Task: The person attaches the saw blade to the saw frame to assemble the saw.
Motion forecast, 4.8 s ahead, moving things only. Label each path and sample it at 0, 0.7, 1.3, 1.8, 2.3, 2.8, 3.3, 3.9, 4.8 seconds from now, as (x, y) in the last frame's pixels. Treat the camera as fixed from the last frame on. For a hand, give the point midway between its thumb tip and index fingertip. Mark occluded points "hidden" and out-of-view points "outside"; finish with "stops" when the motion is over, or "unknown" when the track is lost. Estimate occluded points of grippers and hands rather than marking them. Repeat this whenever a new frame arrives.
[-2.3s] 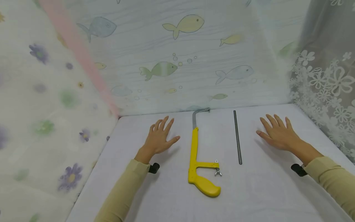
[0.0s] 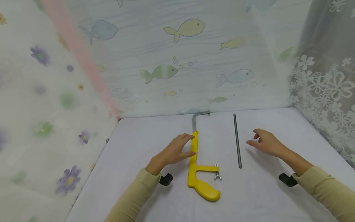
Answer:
left hand: (193, 146) (202, 153) (205, 160) (207, 166) (208, 168) stops
right hand: (249, 137) (244, 141) (240, 144) (238, 145) (238, 145) (239, 146) (238, 145) (236, 145) (231, 143)

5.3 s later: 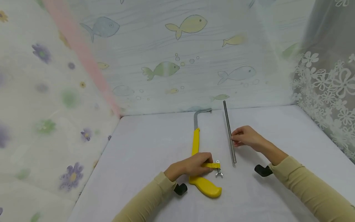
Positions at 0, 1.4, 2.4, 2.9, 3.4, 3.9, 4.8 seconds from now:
thin dark metal saw blade: (230, 133) (218, 130) (215, 131) (215, 133) stops
right hand: (229, 138) (216, 137) (215, 138) (214, 139) stops

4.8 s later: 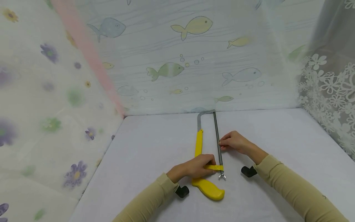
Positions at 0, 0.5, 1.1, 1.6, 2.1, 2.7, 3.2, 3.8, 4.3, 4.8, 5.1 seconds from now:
right hand: (217, 143) (217, 143) (217, 144) (221, 148) (223, 162) (224, 176) (223, 180) stops

